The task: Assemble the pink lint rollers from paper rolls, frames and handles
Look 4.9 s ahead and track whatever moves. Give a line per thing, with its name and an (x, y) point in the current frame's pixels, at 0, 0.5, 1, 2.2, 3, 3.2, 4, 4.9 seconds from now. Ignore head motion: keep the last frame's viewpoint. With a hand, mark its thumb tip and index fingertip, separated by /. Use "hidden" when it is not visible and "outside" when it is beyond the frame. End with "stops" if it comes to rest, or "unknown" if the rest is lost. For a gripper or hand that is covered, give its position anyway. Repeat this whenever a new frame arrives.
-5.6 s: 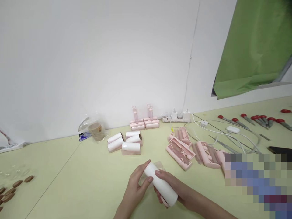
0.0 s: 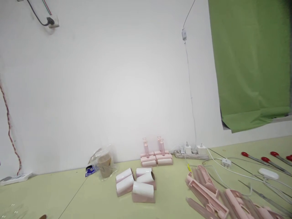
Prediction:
translucent pink handle tube: (199, 208) (199, 208) (199, 208) (199, 208) (185, 196) outside hidden (183, 212)
pink heart-loop handle cap: outside outside outside hidden hidden hidden hidden (190, 185)

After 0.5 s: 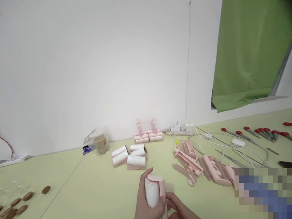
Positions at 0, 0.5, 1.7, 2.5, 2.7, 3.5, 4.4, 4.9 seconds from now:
white paper roll: (152, 194) (153, 196) (169, 202) (173, 200) (173, 199) (174, 200) stops
pink roller frame: (162, 192) (161, 190) (167, 192) (171, 190) (171, 190) (169, 193) (176, 192) (176, 193)
clear pink roller cover: hidden hidden (170, 205) (174, 204) (174, 203) (175, 204) (177, 208) (176, 207)
translucent pink handle tube: (182, 171) (182, 171) (182, 171) (172, 163) (172, 180) hidden (169, 175) (168, 175)
pink heart-loop handle cap: (192, 181) (192, 181) hidden hidden hidden hidden (177, 155) (168, 166)
left hand: (166, 194)/(152, 172) (164, 191)/(150, 175) (163, 206)/(158, 180) (164, 205)/(160, 183) (165, 204)/(160, 182) (166, 206)/(161, 190) (178, 165)/(172, 175) (180, 174)/(173, 178)

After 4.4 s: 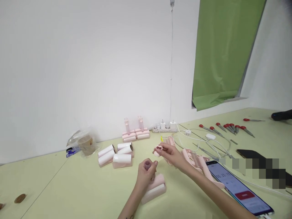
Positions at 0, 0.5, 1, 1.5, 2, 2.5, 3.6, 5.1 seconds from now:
white paper roll: (154, 192) (154, 192) (157, 191) (157, 191) (156, 192) (153, 195) (143, 141) (143, 141)
pink roller frame: (155, 183) (155, 184) (156, 184) (156, 184) (156, 184) (152, 189) (143, 137) (143, 137)
clear pink roller cover: (155, 196) (156, 197) (156, 197) (157, 196) (158, 196) hidden (144, 143) (144, 143)
translucent pink handle tube: (149, 168) (149, 168) (150, 176) (150, 178) (150, 179) (150, 181) (142, 130) (142, 130)
pink heart-loop handle cap: (157, 150) (148, 160) (147, 160) (150, 164) (147, 161) (148, 164) (141, 122) (141, 122)
white paper roll: (122, 159) (122, 159) (122, 159) (122, 159) (122, 159) (122, 159) (131, 164) (153, 170)
clear pink roller cover: (122, 165) (122, 165) (122, 165) (122, 165) (122, 165) (122, 165) (130, 171) hidden
left hand: (157, 159)/(153, 168) (159, 166)/(153, 171) (144, 164)/(153, 169) (150, 165)/(149, 163) (148, 164)/(151, 171) (142, 156)/(152, 168) (128, 170)/(122, 170) (147, 181)/(146, 166)
right hand: (157, 149)/(154, 152) (148, 160)/(149, 164) (142, 161)/(138, 164) (145, 167)/(137, 163) (144, 164)/(137, 164) (144, 173)/(141, 167) (136, 175)/(130, 155) (150, 159)/(146, 162)

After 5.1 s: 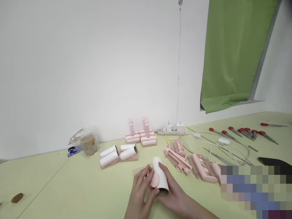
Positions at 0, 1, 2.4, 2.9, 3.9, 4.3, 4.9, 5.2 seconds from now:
white paper roll: (161, 175) (158, 201) (143, 193) (137, 192) (140, 196) (150, 199) outside outside
pink roller frame: (178, 160) (178, 160) (169, 151) (175, 157) (146, 186) (161, 206) outside outside
left hand: (153, 188)/(152, 170) (144, 183)/(146, 174) (145, 178)/(140, 172) (134, 173)/(131, 169) (144, 181)/(130, 171) outside/(152, 177) outside/(170, 213) outside/(171, 217)
right hand: (157, 162)/(152, 166) (147, 182)/(147, 201) (167, 159)/(165, 158) (169, 151)/(170, 153) (145, 177)/(144, 180) (161, 193)/(157, 188) outside outside

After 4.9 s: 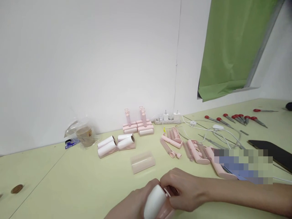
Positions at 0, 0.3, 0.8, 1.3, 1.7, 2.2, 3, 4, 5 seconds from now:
white paper roll: (154, 203) (154, 204) (154, 203) (152, 201) (146, 192) (143, 154) (151, 177) (152, 180) (155, 184)
clear pink roller cover: (143, 162) (143, 162) (143, 162) (143, 162) (143, 162) (143, 165) (151, 182) (151, 184) (156, 185)
pink roller frame: (167, 209) (166, 210) (162, 208) (163, 198) (155, 188) (144, 146) (147, 168) (147, 171) (145, 180)
translucent pink handle tube: (167, 148) (167, 148) (167, 148) (167, 148) (167, 148) (167, 148) (166, 148) (147, 159) (147, 161)
left hand: outside/(166, 194) outside/(166, 197) outside/(163, 199) (160, 218)/(161, 187) (153, 205)/(151, 171) (137, 171)/(130, 156) (141, 184)/(141, 167) (142, 189)/(140, 169) (149, 191)/(143, 181)
right hand: (175, 201)/(175, 201) (175, 201)/(175, 199) (172, 199)/(172, 199) (168, 206)/(168, 204) (165, 201)/(156, 181) (144, 153)/(143, 145) (173, 158)/(176, 155) (156, 160)/(151, 160) (150, 169)/(154, 170)

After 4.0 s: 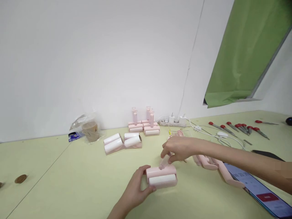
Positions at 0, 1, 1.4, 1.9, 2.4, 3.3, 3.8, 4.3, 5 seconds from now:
white paper roll: (162, 181) (165, 184) (162, 182) (169, 184) (167, 181) (172, 178) (172, 178) (165, 159) (136, 133)
clear pink roller cover: (163, 185) (167, 186) (162, 187) (169, 188) (167, 185) (172, 182) (172, 181) (163, 164) (136, 136)
pink roller frame: (161, 172) (159, 181) (160, 174) (171, 175) (170, 173) (173, 171) (172, 171) (165, 151) (136, 129)
translucent pink handle tube: (165, 161) (161, 162) (160, 162) (168, 165) (161, 158) hidden hidden (167, 139) (135, 123)
pink heart-loop handle cap: hidden hidden hidden (179, 139) (163, 147) (165, 147) (166, 149) (169, 127) (134, 115)
white paper roll: (132, 141) (132, 141) (132, 141) (132, 141) (132, 141) (132, 141) (132, 141) (137, 139) (136, 151)
clear pink roller cover: (134, 146) (134, 146) (134, 146) (134, 146) (134, 146) (134, 146) (134, 146) (136, 150) (139, 156)
left hand: (152, 189)/(149, 168) (159, 191)/(153, 181) (151, 190)/(147, 163) (171, 153)/(170, 156) (169, 157)/(164, 166) (159, 151)/(162, 162) (163, 153)/(162, 162) (146, 140)/(144, 133) (142, 162)/(133, 138)
right hand: (170, 162)/(164, 161) (165, 170)/(168, 171) (177, 155)/(175, 152) (180, 147)/(179, 147) (161, 149)/(162, 157) (155, 152)/(144, 157) (157, 157)/(149, 161) (165, 134)/(161, 131) (131, 118)/(131, 116)

